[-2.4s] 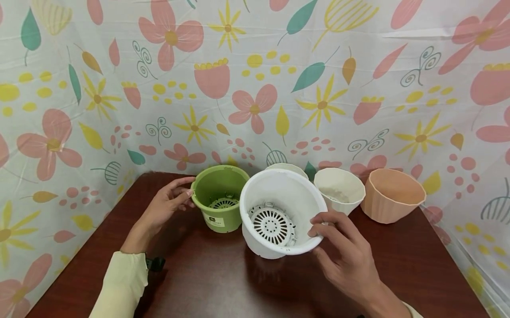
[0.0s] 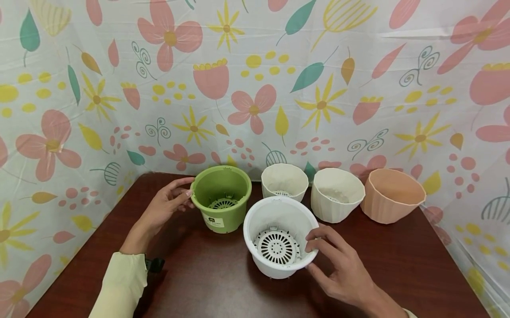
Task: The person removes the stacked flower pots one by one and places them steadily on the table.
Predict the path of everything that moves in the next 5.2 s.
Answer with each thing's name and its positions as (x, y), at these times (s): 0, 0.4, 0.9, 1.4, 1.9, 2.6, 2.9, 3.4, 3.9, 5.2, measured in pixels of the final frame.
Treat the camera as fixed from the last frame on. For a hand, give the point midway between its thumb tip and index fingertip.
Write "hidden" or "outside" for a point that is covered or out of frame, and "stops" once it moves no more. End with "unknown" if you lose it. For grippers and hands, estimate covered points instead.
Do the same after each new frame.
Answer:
right hand: (313, 257) (312, 257) (312, 258) (313, 258) (312, 258) (306, 255) (309, 252) (312, 243) (312, 225) (289, 184)

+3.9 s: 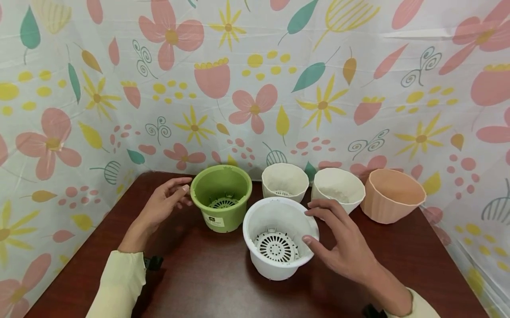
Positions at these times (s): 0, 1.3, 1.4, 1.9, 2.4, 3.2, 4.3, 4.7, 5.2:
right hand: (313, 225) (290, 184) (287, 182) (274, 179) (265, 178) (255, 181) stops

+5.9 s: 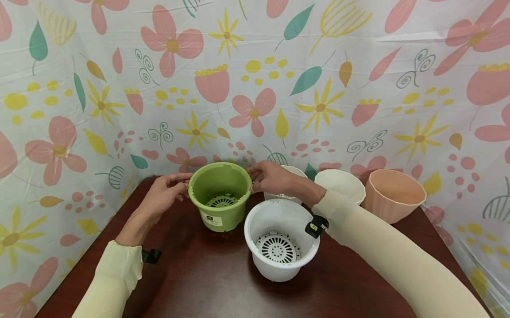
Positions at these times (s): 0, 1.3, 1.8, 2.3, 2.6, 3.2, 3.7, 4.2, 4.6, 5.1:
green plastic flower pot: (220, 196) (216, 198) (217, 198) (215, 208) (215, 206) (231, 191) (254, 188) (275, 187) (297, 189) (332, 196)
left hand: (198, 179) (192, 179) (190, 177) (187, 183) (184, 182) (196, 167) (219, 167) (242, 172) (261, 175) (291, 184)
right hand: (256, 182) (256, 184) (259, 182) (262, 190) (263, 187) (282, 172) (306, 169) (328, 166) (354, 167) (392, 172)

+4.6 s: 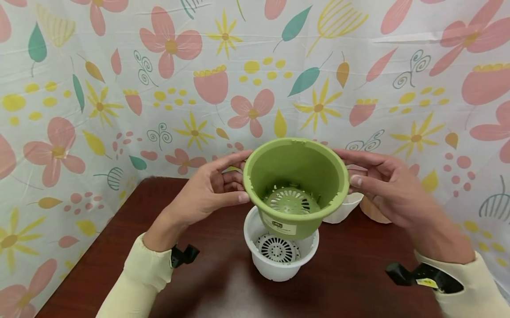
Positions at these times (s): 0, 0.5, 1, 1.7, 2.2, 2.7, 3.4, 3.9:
green plastic flower pot: (296, 188) (331, 195) (358, 200) (367, 208) (367, 216) (366, 224) (368, 236) hidden
left hand: (260, 175) (290, 183) (317, 188) (329, 193) (333, 199) (336, 213) (345, 228) unknown
right hand: (352, 166) (389, 171) (421, 175) (429, 186) (422, 197) (413, 207) (405, 219) unknown

